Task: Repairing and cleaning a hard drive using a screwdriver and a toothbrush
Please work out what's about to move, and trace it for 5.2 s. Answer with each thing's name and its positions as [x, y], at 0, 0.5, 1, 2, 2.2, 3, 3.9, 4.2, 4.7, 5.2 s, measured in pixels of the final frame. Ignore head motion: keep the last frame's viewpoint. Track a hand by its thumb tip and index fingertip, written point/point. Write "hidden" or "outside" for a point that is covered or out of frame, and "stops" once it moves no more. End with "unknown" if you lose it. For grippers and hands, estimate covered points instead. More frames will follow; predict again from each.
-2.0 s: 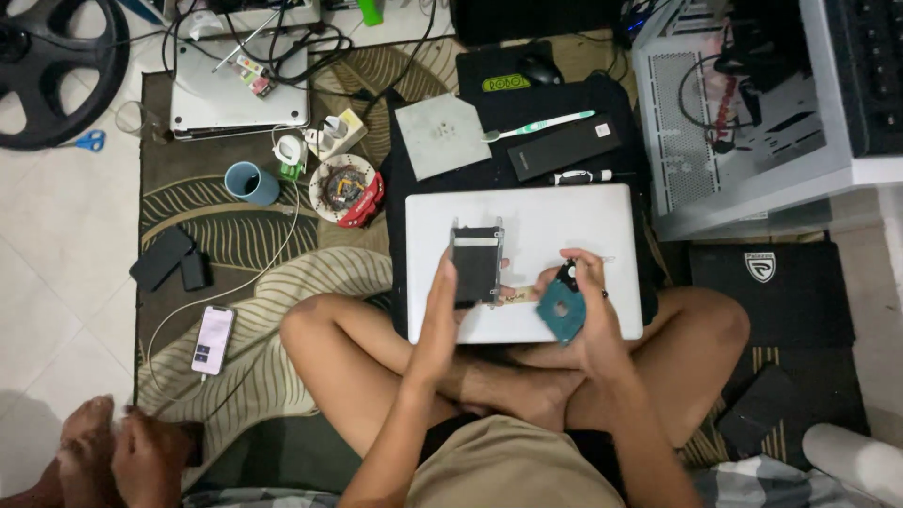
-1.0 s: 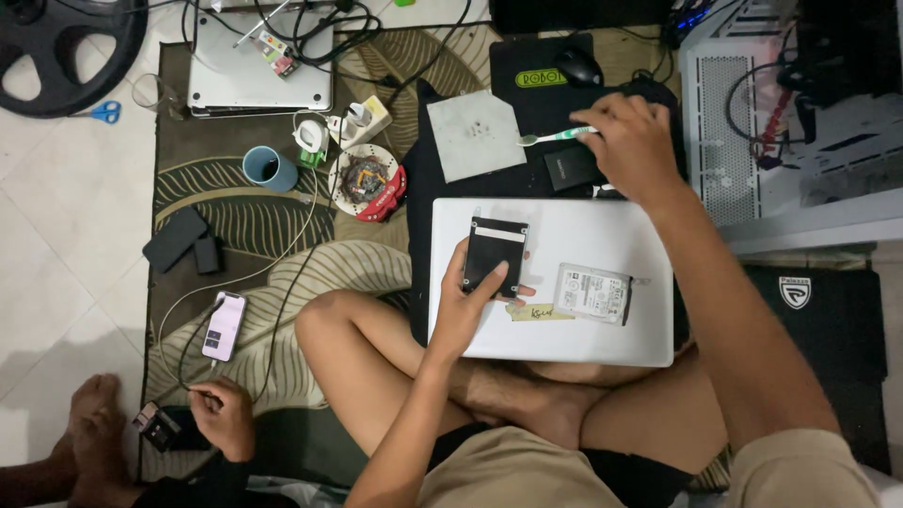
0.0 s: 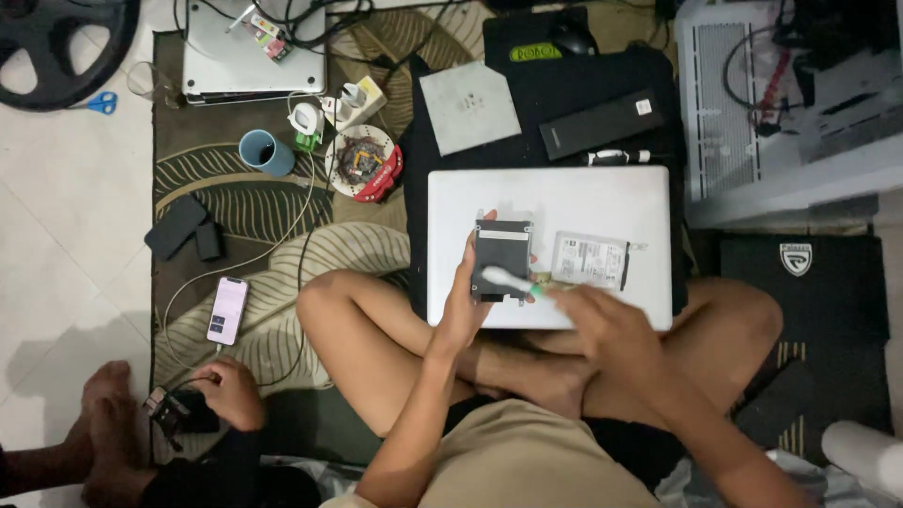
black and silver hard drive caddy: [502, 258] [511, 251] [509, 252] [494, 250] [493, 244] [482, 237] [504, 251] [465, 238] [500, 272] [494, 285]
green and white toothbrush: [533, 288] [520, 273] [517, 272] [512, 304] [513, 314] [509, 321] [538, 265] [551, 310] [537, 299] [531, 309]
left hand: [467, 245]/[493, 212] [480, 240]/[494, 204] [467, 235]/[516, 212] [454, 237]/[489, 214] [452, 252]/[473, 206] [443, 243]/[451, 198] [476, 252]/[493, 209] [446, 247]/[448, 202] [472, 255]/[487, 227] [454, 252]/[494, 219]
right hand: [565, 308]/[552, 294] [538, 304]/[529, 293] [530, 297]/[519, 282] [534, 329]/[528, 327] [534, 344]/[528, 341] [527, 355]/[517, 328] [552, 287]/[542, 274] [554, 338]/[555, 314] [557, 323]/[548, 294] [550, 332]/[541, 307]

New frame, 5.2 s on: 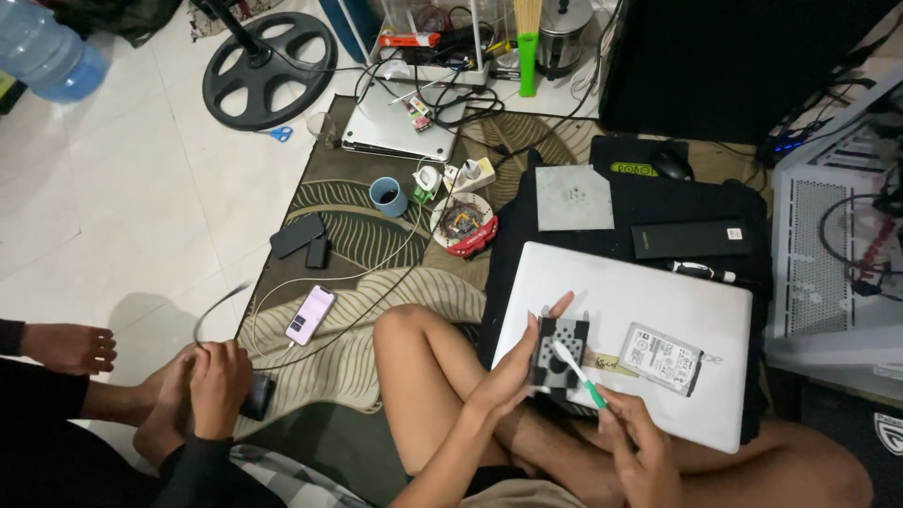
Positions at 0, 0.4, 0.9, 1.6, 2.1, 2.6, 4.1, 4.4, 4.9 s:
black and silver hard drive caddy: [560, 354] [574, 354] [578, 361] [583, 355] [577, 351] [572, 365] [543, 316] [546, 310] [548, 329]
green and white toothbrush: [591, 388] [640, 367] [636, 365] [618, 379] [615, 378] [648, 381] [586, 409] [596, 411] [659, 368]
left hand: [531, 313]/[571, 296] [532, 299]/[605, 339] [534, 308]/[587, 316] [564, 317]/[607, 323] [562, 326]/[603, 322] [555, 309]/[559, 309] [489, 297]/[555, 278] [494, 295]/[551, 283] [534, 311]/[531, 310]
right hand: [604, 421]/[598, 394] [658, 403]/[651, 372] [664, 402]/[652, 387] [629, 413]/[623, 382] [626, 410]/[618, 378] [653, 399]/[652, 380] [593, 436]/[594, 408] [602, 439]/[604, 414] [667, 391]/[669, 368]

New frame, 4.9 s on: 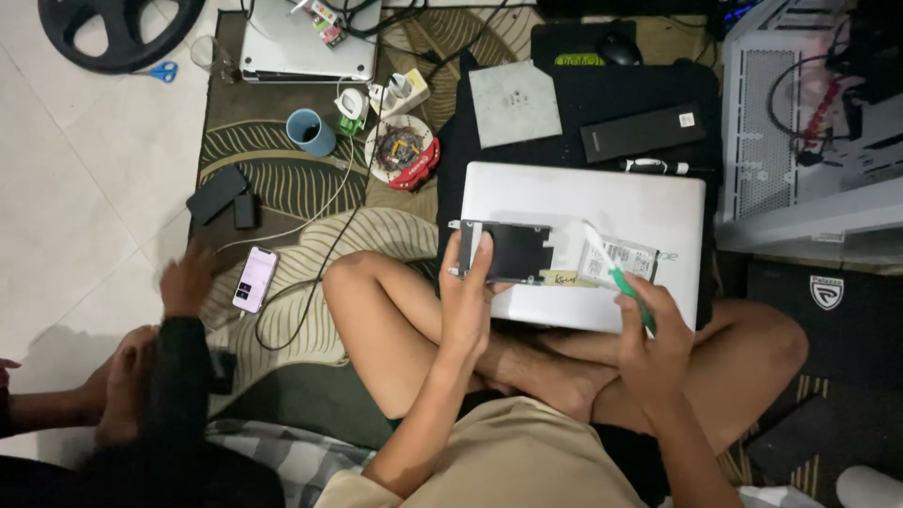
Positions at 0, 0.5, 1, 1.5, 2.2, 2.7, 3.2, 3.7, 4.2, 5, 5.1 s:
black and silver hard drive caddy: [504, 253] [527, 246] [481, 120] [500, 101] [518, 110] stops
2.5-inch hard drive: [619, 262] [619, 262] [619, 262] [619, 262] [619, 262] [625, 264] [580, 262] [567, 246] [567, 240] [578, 244] [577, 245]
green and white toothbrush: [618, 277] [631, 263] [711, 240] [673, 224] [642, 213] [677, 217] [635, 226] [622, 219] stops
black screwdriver bit case: [642, 133] [642, 133] [642, 133] [642, 133] [642, 133] [642, 133] [642, 133] [642, 133] [634, 134] [737, 194] [724, 221]
left hand: [486, 236]/[484, 236] [493, 240]/[500, 233] [459, 123]/[448, 112] [481, 102]/[469, 85] [503, 116]/[486, 90] [603, 316]/[622, 231] [570, 300]/[565, 242] [566, 283]/[561, 220] [558, 260]/[553, 223] [554, 246]/[552, 228] [552, 245]/[552, 228]
right hand: [627, 297]/[627, 274] [636, 278]/[634, 257] [712, 265]/[717, 252] [687, 252]/[683, 229] [663, 228]/[651, 214] [694, 236]/[684, 223] [646, 241]/[635, 224] [663, 157]/[680, 139] [636, 148]/[696, 118] [795, 180]/[797, 159] [775, 205]/[778, 185]

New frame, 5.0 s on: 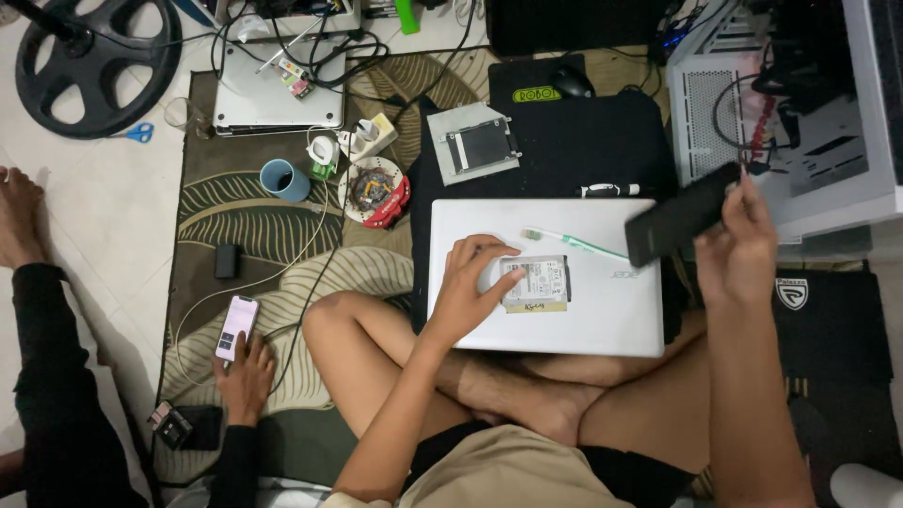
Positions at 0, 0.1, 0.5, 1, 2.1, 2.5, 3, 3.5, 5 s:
black screwdriver bit case: [684, 214] [675, 241] [570, 349] [535, 382] [543, 379] [523, 366] [472, 354] [455, 340] [497, 356]
black and white screwdriver: [610, 189] [610, 189] [610, 189] [610, 189] [610, 189] [610, 189] [606, 188] [672, 190] [628, 315]
left hand: [521, 275]/[518, 258] [519, 275]/[518, 258] [526, 334]/[543, 302] [528, 393]/[543, 354] [513, 417]/[533, 376] [494, 417]/[509, 369] [454, 402]/[469, 363] [441, 390]/[449, 344] [480, 404]/[493, 356]
right hand: [737, 197]/[738, 176] [722, 221]/[723, 202] [605, 308]/[601, 268] [579, 308]/[564, 294] [611, 283]/[593, 292] [642, 245]/[627, 236] [630, 187]/[628, 187] [674, 231]/[676, 205] [716, 286]/[695, 288]

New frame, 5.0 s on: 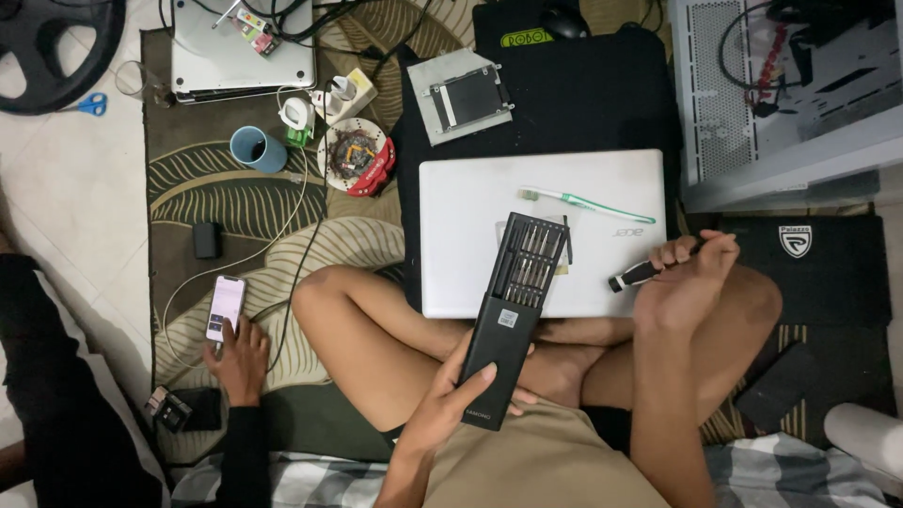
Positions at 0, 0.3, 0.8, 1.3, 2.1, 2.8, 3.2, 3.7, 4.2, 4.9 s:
black screwdriver bit case: [511, 322] [507, 321] [501, 319] [491, 325] [496, 326] [496, 327] [498, 327] [502, 326] [544, 325] [553, 331]
black and white screwdriver: [641, 272] [633, 268] [618, 184] [604, 106] [612, 107] [618, 107] [603, 113] [612, 114] [671, 261] [652, 280]
left hand: [495, 371]/[504, 323] [490, 369]/[504, 327] [486, 369]/[498, 327] [476, 372]/[488, 333] [481, 372]/[492, 332] [481, 373]/[492, 331] [483, 374]/[494, 331] [485, 374]/[499, 332] [528, 380]/[535, 326] [537, 388]/[543, 334]
right hand: [731, 238]/[708, 241] [702, 236]/[694, 235] [646, 120]/[646, 121] [589, 102]/[587, 96] [600, 111]/[595, 115] [597, 102]/[593, 103] [596, 108]/[595, 105] [596, 115]/[598, 91] [628, 256]/[629, 237] [613, 272]/[613, 239]

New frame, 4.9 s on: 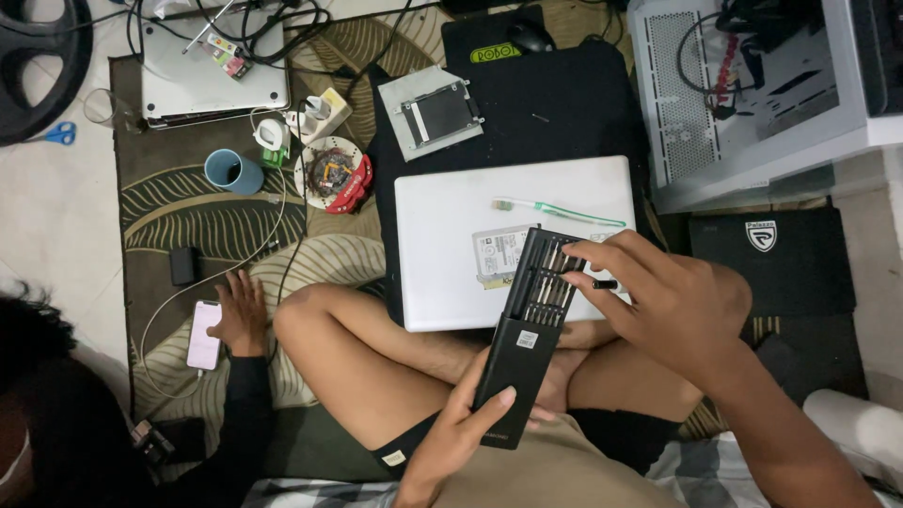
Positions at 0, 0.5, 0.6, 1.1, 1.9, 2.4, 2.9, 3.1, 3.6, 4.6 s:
black screwdriver bit case: [526, 337] [530, 339] [530, 338] [532, 346] [540, 346] [543, 348] [544, 348] [545, 347] [543, 347] [537, 351]
black and white screwdriver: [610, 285] [608, 284] [607, 283] [596, 294] [604, 295] [609, 300] [612, 299] [618, 302] [619, 304] [595, 305]
left hand: [513, 395]/[517, 341] [512, 396]/[516, 344] [515, 398]/[519, 344] [520, 399]/[524, 347] [527, 396]/[535, 352] [529, 398]/[536, 354] [529, 400]/[536, 356] [530, 399]/[538, 354] [527, 402]/[536, 358] [523, 403]/[525, 352]
right hand: [577, 277]/[574, 245] [577, 277]/[581, 242] [575, 274]/[582, 242] [575, 285]/[575, 256] [583, 286]/[581, 258] [589, 293]/[591, 276] [590, 292]/[589, 265] [590, 293]/[591, 262] [588, 293]/[599, 265] [582, 299]/[575, 268]

